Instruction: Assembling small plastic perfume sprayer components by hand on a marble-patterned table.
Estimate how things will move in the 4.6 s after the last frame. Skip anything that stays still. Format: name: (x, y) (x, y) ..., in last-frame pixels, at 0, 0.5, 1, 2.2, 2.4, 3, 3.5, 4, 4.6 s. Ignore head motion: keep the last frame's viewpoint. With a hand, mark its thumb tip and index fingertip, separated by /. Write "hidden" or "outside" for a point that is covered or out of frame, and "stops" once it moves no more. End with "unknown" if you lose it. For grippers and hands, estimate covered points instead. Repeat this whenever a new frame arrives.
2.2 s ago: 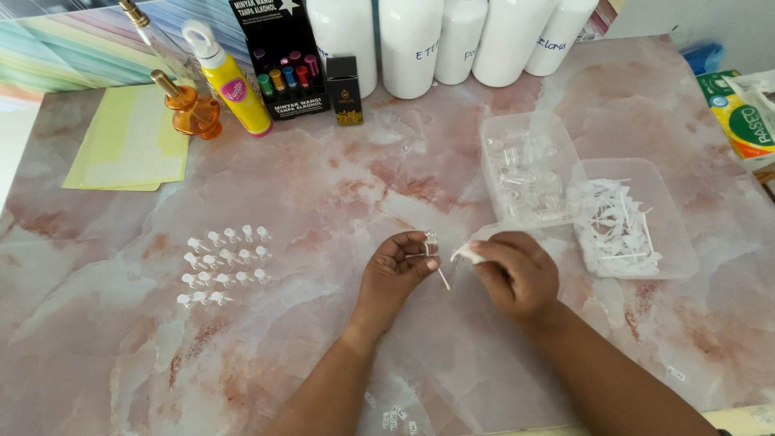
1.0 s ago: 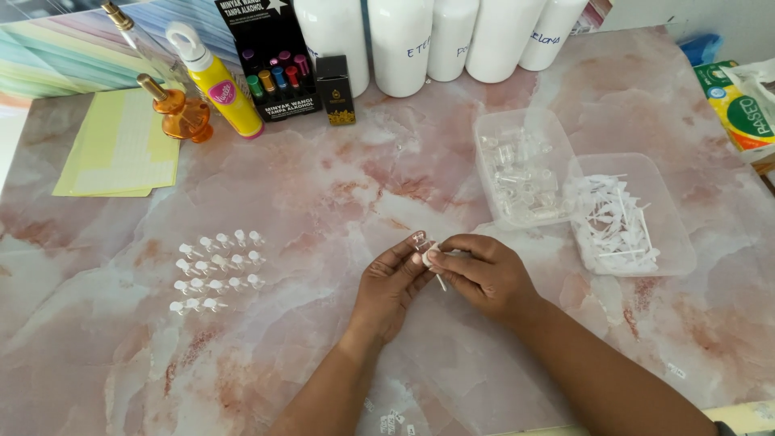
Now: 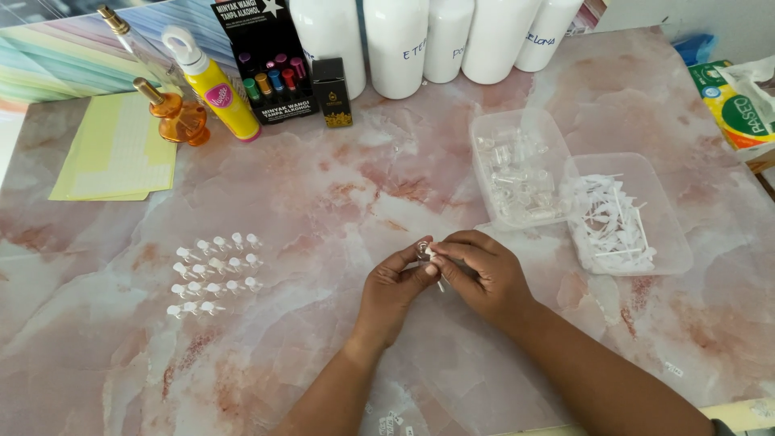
small clear vial: (424, 251) (426, 248) (430, 255) (429, 265) (426, 267) (436, 253) (429, 262) (438, 263) (437, 262)
off-white wiping cloth: (434, 253) (432, 260) (464, 277) (458, 287) (458, 292) (460, 286) (438, 262) (464, 276) (451, 301)
white cotton swab: (438, 283) (439, 286) (441, 286) hidden hidden (419, 267) hidden hidden hidden
left hand: (437, 267)/(430, 240) (428, 261)/(430, 241) (433, 265)/(432, 242) (446, 278)/(437, 243) (445, 281)/(404, 224) (441, 273)/(424, 251) (435, 281)/(417, 244) (426, 276)/(421, 242) (434, 275)/(419, 245)
right hand: (437, 260)/(432, 248) (433, 268)/(430, 258) (441, 253)/(438, 244) (440, 261)/(435, 252) (437, 271)/(433, 256) (440, 261)/(445, 252) (433, 274)/(427, 261) (466, 243)/(464, 235) (449, 262)/(446, 240)

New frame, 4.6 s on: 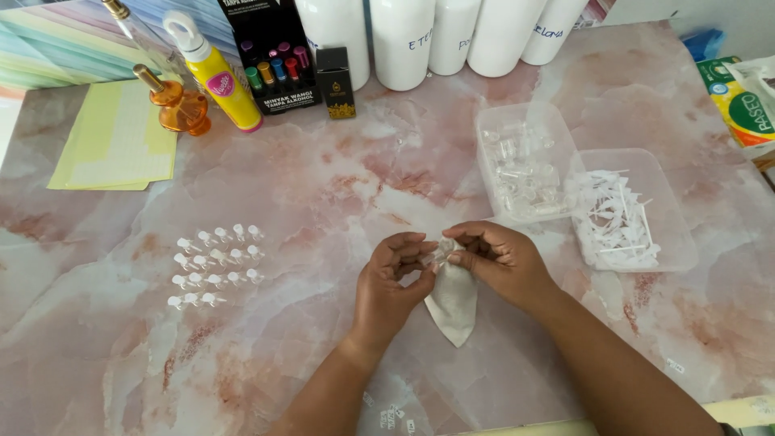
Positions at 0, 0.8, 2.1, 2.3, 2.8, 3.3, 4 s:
small clear vial: (440, 256) (432, 263) (442, 268) (438, 261) (439, 270) (430, 276) (440, 272)
off-white wiping cloth: (453, 294) (449, 263) (454, 270) (453, 268) (451, 262) (451, 252) (441, 266)
white cotton swab: hidden hidden (427, 254) (423, 247) (417, 238) (418, 238) hidden
left hand: (436, 268)/(421, 238) (436, 269)/(418, 232) (432, 267)/(428, 235) (430, 263)/(421, 231) (448, 280)/(432, 250) (442, 277)/(437, 250) (446, 272)/(443, 255)
right hand: (451, 256)/(448, 233) (454, 252)/(450, 238) (463, 262)/(458, 255) (460, 254)/(452, 243) (454, 252)/(454, 257) (472, 225)/(464, 228) (451, 265)/(449, 245)

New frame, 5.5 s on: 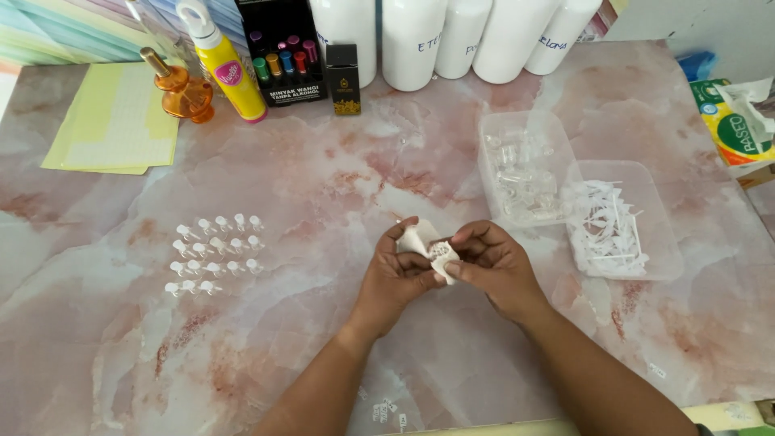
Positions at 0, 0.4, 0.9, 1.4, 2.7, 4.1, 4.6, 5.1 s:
small clear vial: (438, 253) (435, 258) (421, 253) (425, 253) hidden (431, 250) (424, 254) (424, 261)
off-white wiping cloth: (431, 248) (440, 244) (480, 257) (476, 229) stops
left hand: (446, 280)/(413, 221) (438, 268)/(405, 216) (425, 265)/(424, 229) (424, 266)/(410, 212) (696, 201)/(649, 205) (438, 262)/(426, 231) (431, 265)/(430, 245) (432, 268)/(422, 248)
right hand: (445, 269)/(456, 243) (453, 251)/(471, 237) (472, 237)/(462, 225) (427, 263)/(426, 239) (629, 233)/(624, 221) (446, 248)/(439, 238) (445, 251)/(439, 243) (438, 255)/(435, 246)

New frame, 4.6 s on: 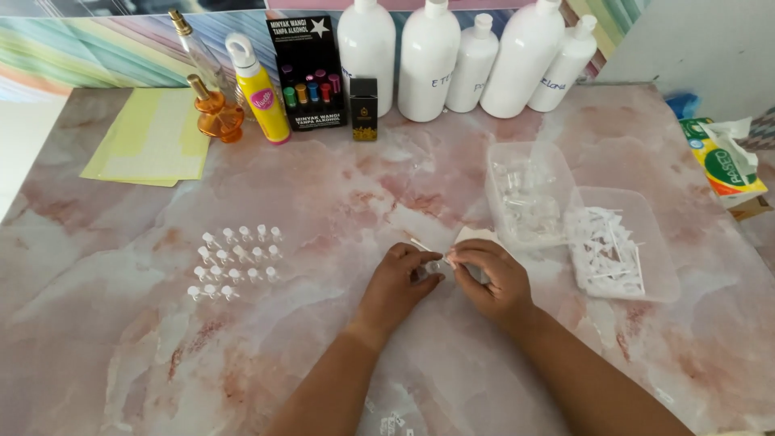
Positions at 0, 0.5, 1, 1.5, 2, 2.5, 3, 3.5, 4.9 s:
small clear vial: (434, 266) (434, 273) (430, 267) (437, 272) (438, 271) (434, 262) (433, 254) (331, 275) (247, 295)
white plastic sprayer cap: (449, 258) (446, 265) (445, 264) (452, 268) (454, 273) (447, 258) (447, 251) (333, 271) (244, 287)
left hand: (440, 277)/(440, 258) (442, 278)/(432, 259) (438, 274)/(436, 253) (444, 281)/(441, 259) (446, 282)/(442, 259) (446, 270)/(439, 249) (435, 261)/(432, 244) (334, 289)/(320, 258) (248, 309)/(203, 292)
right hand: (455, 261)/(450, 252) (449, 265)/(446, 255) (458, 269)/(451, 261) (460, 271)/(457, 260) (460, 270)/(461, 265) (449, 283)/(449, 251) (440, 260)/(443, 242) (339, 286)/(333, 255) (259, 299)/(258, 295)

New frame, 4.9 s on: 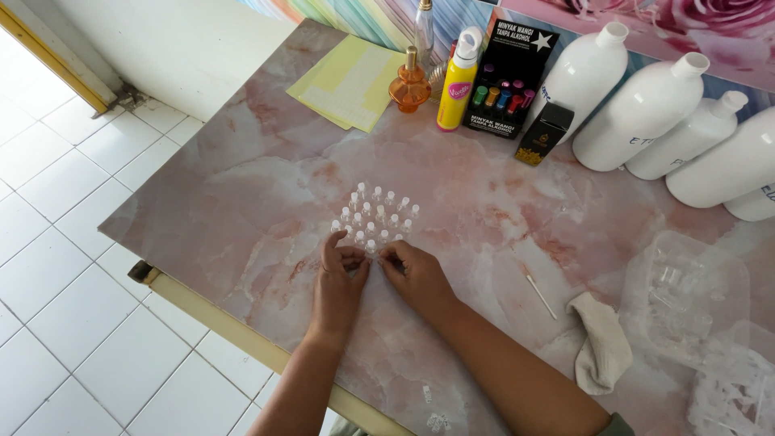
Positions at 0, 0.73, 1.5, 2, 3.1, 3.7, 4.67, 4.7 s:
white cotton swab: (541, 297) (541, 297) (541, 297) (541, 297) (541, 297) hidden (558, 298) (562, 297)
small clear vial: hidden hidden hidden hidden (600, 326) (560, 315) (542, 292) (543, 292)
left hand: (366, 264)/(342, 232) (394, 270)/(383, 257) (538, 332)/(544, 328) (761, 321)/(736, 300) (611, 350)/(626, 312) (544, 332)/(554, 286) (540, 304)/(543, 282) (538, 301)/(543, 281)
right hand: (380, 261)/(381, 257) (391, 256)/(395, 258) (555, 345)/(561, 328) (712, 331)/(733, 304) (604, 320)/(611, 306) (579, 330)/(589, 307) (567, 316)/(572, 313) (571, 318)/(576, 315)

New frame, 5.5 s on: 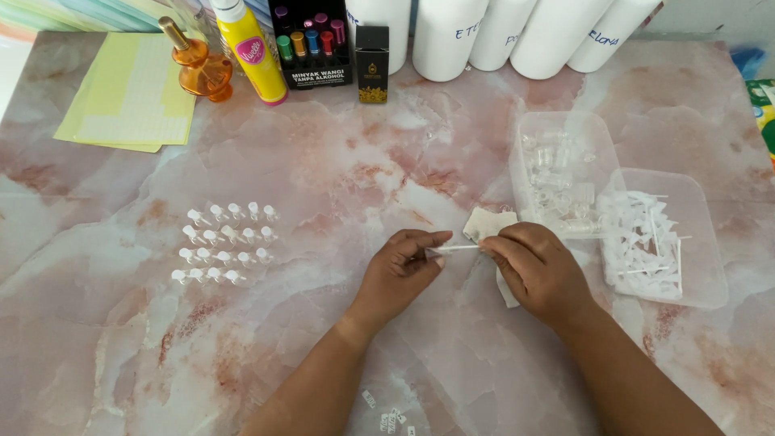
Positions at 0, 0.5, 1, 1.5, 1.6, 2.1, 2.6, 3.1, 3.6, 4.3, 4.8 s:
white cotton swab: (458, 247) (472, 252) (467, 259) (474, 259) (466, 262) (468, 256) (468, 260) (458, 256) (462, 259) (452, 262) (454, 252)
left hand: (443, 261)/(446, 240) (443, 256)/(446, 240) (443, 254)/(447, 243) (450, 266)/(449, 250) (439, 252)/(444, 241) (441, 255)/(446, 250) (443, 258)/(443, 247) (441, 254)/(441, 253) (447, 269)/(442, 257) (433, 246)/(440, 251) (438, 254)/(437, 240)
right hand: (491, 246)/(484, 240) (479, 251)/(482, 245) (476, 260)/(482, 256) (484, 247)/(480, 255) (480, 257)/(477, 257) (478, 253)/(476, 250) (477, 255)/(474, 256) (477, 255)/(476, 249) (478, 255)/(475, 253) (472, 262)/(466, 257) (476, 254)/(469, 250)

